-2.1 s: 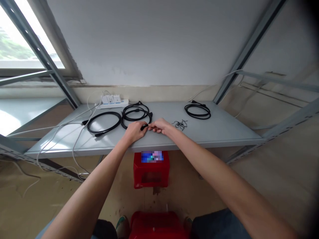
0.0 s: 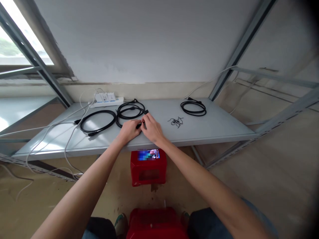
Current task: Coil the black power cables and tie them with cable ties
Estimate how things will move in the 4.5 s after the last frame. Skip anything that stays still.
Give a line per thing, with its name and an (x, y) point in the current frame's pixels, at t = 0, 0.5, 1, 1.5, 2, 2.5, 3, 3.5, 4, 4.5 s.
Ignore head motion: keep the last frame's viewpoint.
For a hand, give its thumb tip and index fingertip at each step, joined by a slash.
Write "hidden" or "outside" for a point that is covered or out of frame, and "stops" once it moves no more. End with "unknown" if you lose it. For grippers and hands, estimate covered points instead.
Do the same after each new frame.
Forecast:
left hand: (140, 127)/(142, 126) (142, 126)/(143, 125) (142, 126)/(143, 125) (142, 125)/(143, 125) (141, 125)/(143, 126) (142, 125)/(143, 125) (142, 125)/(143, 125) (142, 124)/(143, 125) (142, 124)/(142, 126) (140, 127)/(147, 119)

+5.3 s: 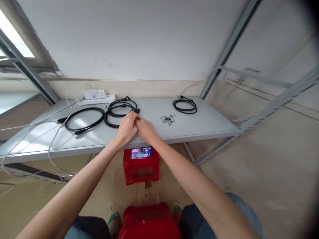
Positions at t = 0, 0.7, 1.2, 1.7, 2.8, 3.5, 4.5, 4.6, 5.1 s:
left hand: (133, 125)/(141, 121) (148, 121)/(149, 114) (149, 120)/(147, 117) (149, 121)/(148, 119) (148, 121)/(147, 122) (148, 120)/(147, 121) (129, 121)/(131, 119) (129, 122)/(131, 121) (132, 125)/(134, 123)
right hand: (135, 125)/(132, 124) (136, 125)/(137, 114) (134, 130)/(133, 117) unknown

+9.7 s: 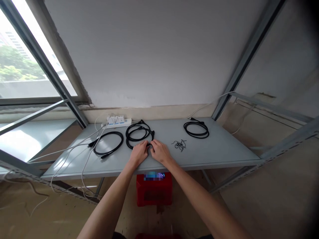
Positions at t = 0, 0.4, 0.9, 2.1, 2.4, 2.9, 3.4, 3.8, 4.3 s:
coiled black power cable: (139, 137) (139, 138) (138, 138) (138, 138) (139, 138) (138, 138) (138, 138) (153, 120) (164, 125)
left hand: (147, 147)/(148, 148) (147, 147)/(148, 148) (146, 147)/(148, 148) (147, 147)/(148, 147) (147, 148)/(148, 147) (148, 147)/(148, 146) (149, 144)/(147, 144) (162, 127)/(159, 127) (169, 129)/(168, 128)
right hand: (153, 148)/(150, 147) (153, 147)/(150, 146) (156, 148)/(151, 148) (151, 144)/(152, 146) (150, 144)/(151, 145) (157, 146)/(157, 151) stops

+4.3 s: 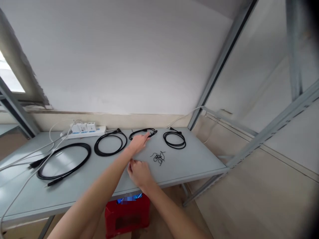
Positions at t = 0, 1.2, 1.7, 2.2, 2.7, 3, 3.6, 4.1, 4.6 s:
coiled black power cable: (111, 143) (109, 145) (108, 148) (108, 150) stops
left hand: (148, 139)/(148, 137) (114, 158)/(118, 152) (115, 157)/(114, 160) (118, 158)/(114, 160) stops
right hand: (130, 165)/(131, 165) (142, 156)/(139, 156) (166, 152)/(163, 148) (169, 154)/(164, 149) (166, 154)/(164, 154) (166, 155)/(165, 155) (167, 153)/(165, 153) (164, 152)/(166, 153) (164, 151)/(165, 151)

